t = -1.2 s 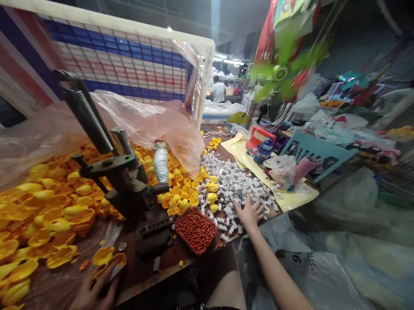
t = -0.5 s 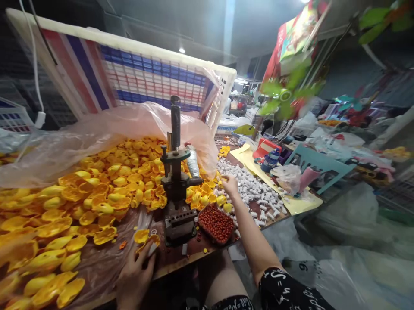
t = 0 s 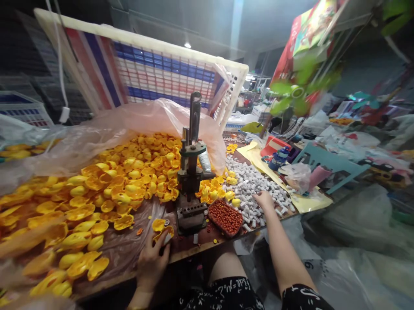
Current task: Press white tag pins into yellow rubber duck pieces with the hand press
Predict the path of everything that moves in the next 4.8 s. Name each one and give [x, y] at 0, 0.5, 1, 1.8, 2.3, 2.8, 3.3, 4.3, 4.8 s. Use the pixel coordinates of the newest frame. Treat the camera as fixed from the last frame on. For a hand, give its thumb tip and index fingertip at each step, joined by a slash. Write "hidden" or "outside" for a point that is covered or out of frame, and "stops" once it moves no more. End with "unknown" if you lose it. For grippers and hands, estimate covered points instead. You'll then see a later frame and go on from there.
yellow plastic duck shell: [162, 229] [161, 242] [172, 241] [181, 229] [180, 239] [189, 235] [193, 233] [187, 203] [184, 205]
left hand: [167, 241]/[167, 229] [171, 250]/[167, 239] [171, 245]/[170, 243] [181, 235]/[177, 233] [180, 244]/[178, 240] [186, 242]/[184, 236] [190, 240]/[190, 232] [193, 210]/[193, 208] [190, 207]/[188, 206]
right hand: [256, 195]/[257, 196] [252, 194]/[253, 191] [228, 211]/[225, 209] [212, 221]/[208, 223] [226, 215]/[222, 216] [211, 230]/[206, 229] [200, 242]/[198, 238] [213, 157]/[208, 164] unknown

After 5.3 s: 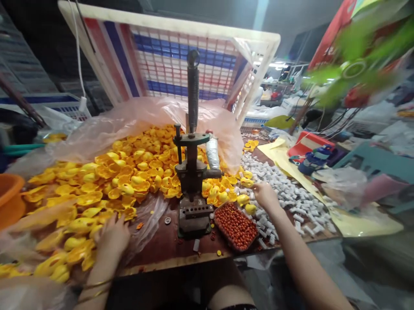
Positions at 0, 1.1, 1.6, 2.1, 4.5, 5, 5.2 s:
yellow plastic duck shell: hidden [184, 234] [186, 243] [172, 220] [182, 201] hidden hidden
silver-wrapped press lever: [212, 152] [212, 152] [212, 152] [212, 152] [215, 141] [213, 153] [213, 153]
right hand: [256, 188]/[253, 190] [195, 229]/[193, 223] [191, 242]/[188, 232] [229, 216]/[227, 219] [213, 128]/[213, 130] [257, 197]/[255, 198] [252, 197]/[253, 198]

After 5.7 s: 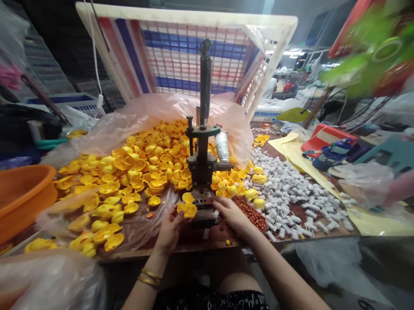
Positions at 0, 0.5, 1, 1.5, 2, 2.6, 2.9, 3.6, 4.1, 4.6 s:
yellow plastic duck shell: [188, 206] [193, 211] [197, 217] [191, 207] [192, 211] [191, 210] [194, 219] [182, 207] [192, 204] [193, 200]
white pin piece: [216, 213] [202, 224] [205, 233] [198, 218] hidden hidden hidden hidden hidden hidden
left hand: [185, 209]/[184, 204] [199, 225]/[188, 213] [200, 235]/[194, 221] [197, 220]/[188, 212] [195, 227]/[188, 216] [191, 222]/[185, 209] [193, 223]/[191, 210] [181, 205]/[179, 210] [190, 206]/[186, 212] [195, 205]/[195, 201]
right hand: [212, 200]/[209, 201] [202, 217]/[202, 220] [201, 223]/[205, 214] [196, 220]/[201, 219] [200, 230]/[190, 227] [201, 227]/[190, 222] [209, 232]/[189, 210] [218, 212]/[214, 211] [197, 212]/[194, 213] [200, 203]/[200, 205]

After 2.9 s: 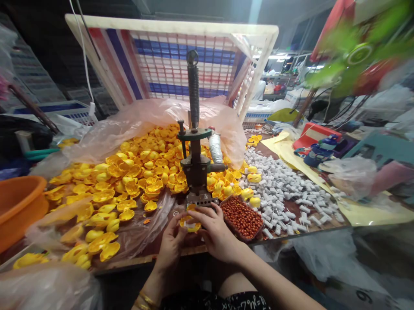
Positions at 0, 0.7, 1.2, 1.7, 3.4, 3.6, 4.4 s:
yellow plastic duck shell: [191, 222] [178, 211] [188, 207] [189, 204] hidden hidden hidden
yellow plastic duck shell: hidden hidden hidden hidden [146, 203] [180, 209] [188, 222]
white pin piece: hidden hidden hidden hidden [242, 179] [226, 185] hidden
left hand: [190, 226]/[188, 214] [177, 209]/[175, 214] [186, 209]/[182, 216] [191, 208]/[191, 205] [154, 207]/[154, 204] [179, 218]/[179, 217] [187, 214]/[190, 211]
right hand: [206, 234]/[185, 213] [215, 214]/[210, 213] [194, 216]/[191, 216] [197, 206]/[196, 208] [241, 181]/[243, 179] [229, 187]/[227, 182] [198, 234]/[192, 237]

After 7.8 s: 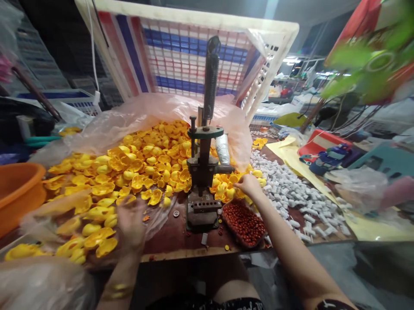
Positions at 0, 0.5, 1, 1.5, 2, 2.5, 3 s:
yellow plastic duck shell: hidden [191, 208] [203, 222] [197, 211] [187, 206] [194, 207] [193, 205]
left hand: [156, 202]/[150, 199] [189, 222]/[188, 226] [193, 237]/[200, 238] [192, 227]/[191, 214] [190, 214]/[185, 209] [195, 211]/[192, 209] [193, 210]/[190, 209]
right hand: [236, 184]/[241, 186] [226, 193]/[227, 187] [213, 215]/[206, 209] [196, 223]/[200, 210] [235, 206]/[231, 205] [200, 215]/[200, 212] [201, 212]/[200, 210]

